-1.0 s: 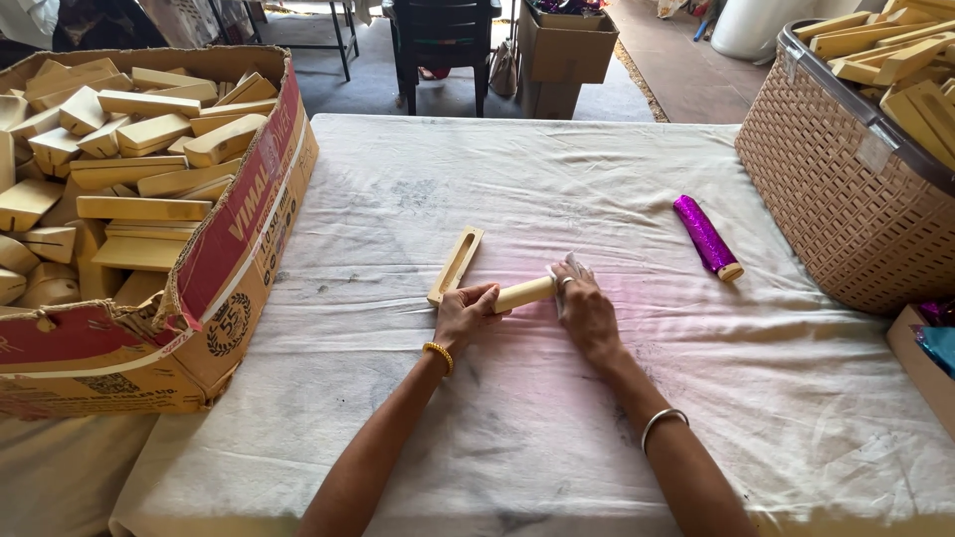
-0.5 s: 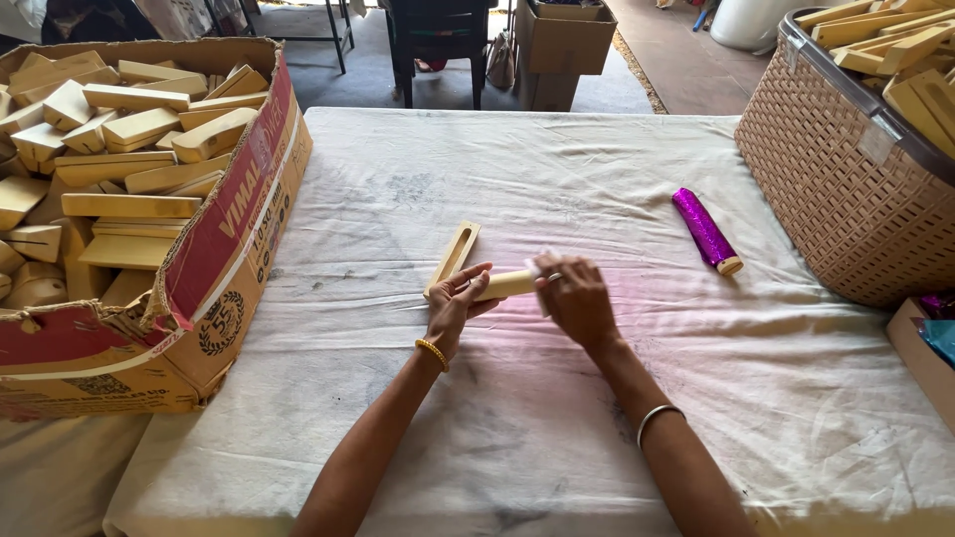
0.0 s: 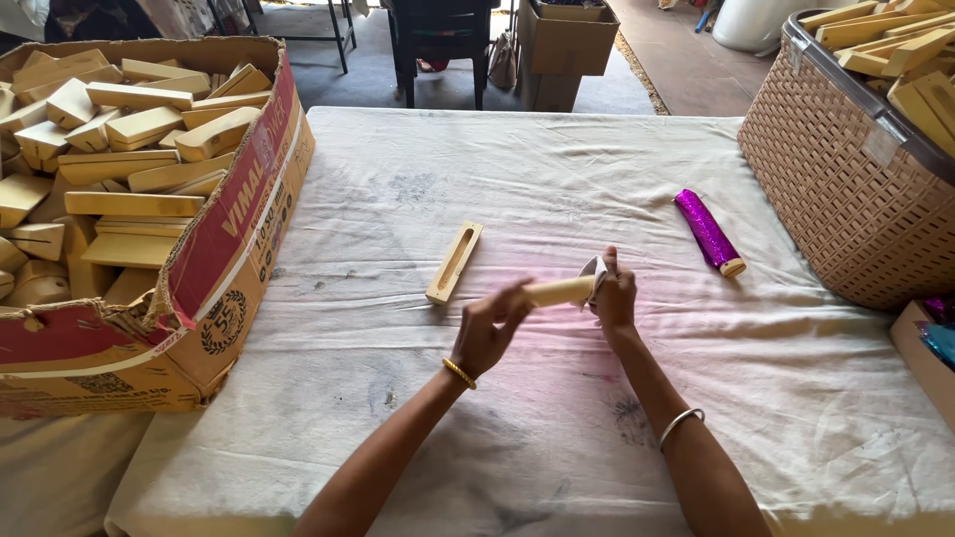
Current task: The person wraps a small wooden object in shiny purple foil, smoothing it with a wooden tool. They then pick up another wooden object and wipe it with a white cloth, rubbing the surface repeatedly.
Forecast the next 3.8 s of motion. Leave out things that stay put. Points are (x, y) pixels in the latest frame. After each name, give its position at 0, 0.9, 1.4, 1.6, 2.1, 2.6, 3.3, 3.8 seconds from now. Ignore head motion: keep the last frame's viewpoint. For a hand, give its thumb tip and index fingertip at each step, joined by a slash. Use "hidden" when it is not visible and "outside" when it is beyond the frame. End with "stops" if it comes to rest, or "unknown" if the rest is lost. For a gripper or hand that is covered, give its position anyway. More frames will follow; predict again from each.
slotted wooden block: (557, 292) (484, 263) (456, 263) (451, 261) (514, 273) (521, 306) (519, 299) (535, 308)
white wiping cloth: (594, 280) (535, 295) (514, 287) (510, 295) (571, 252) (539, 301) (550, 284) (566, 283)
left hand: (538, 313)/(542, 286) (518, 295)/(507, 270) (495, 285)/(502, 271) (489, 280)/(494, 267) (492, 283)/(510, 297) (532, 321)/(518, 303) (518, 313)/(499, 313) (522, 319)/(517, 318)
right hand: (611, 247)/(583, 278) (544, 269)/(531, 281) (513, 292)/(527, 281) (514, 295)/(524, 281) (604, 256)/(592, 237) (538, 292)/(550, 280) (551, 281)/(557, 280) (574, 278)/(572, 271)

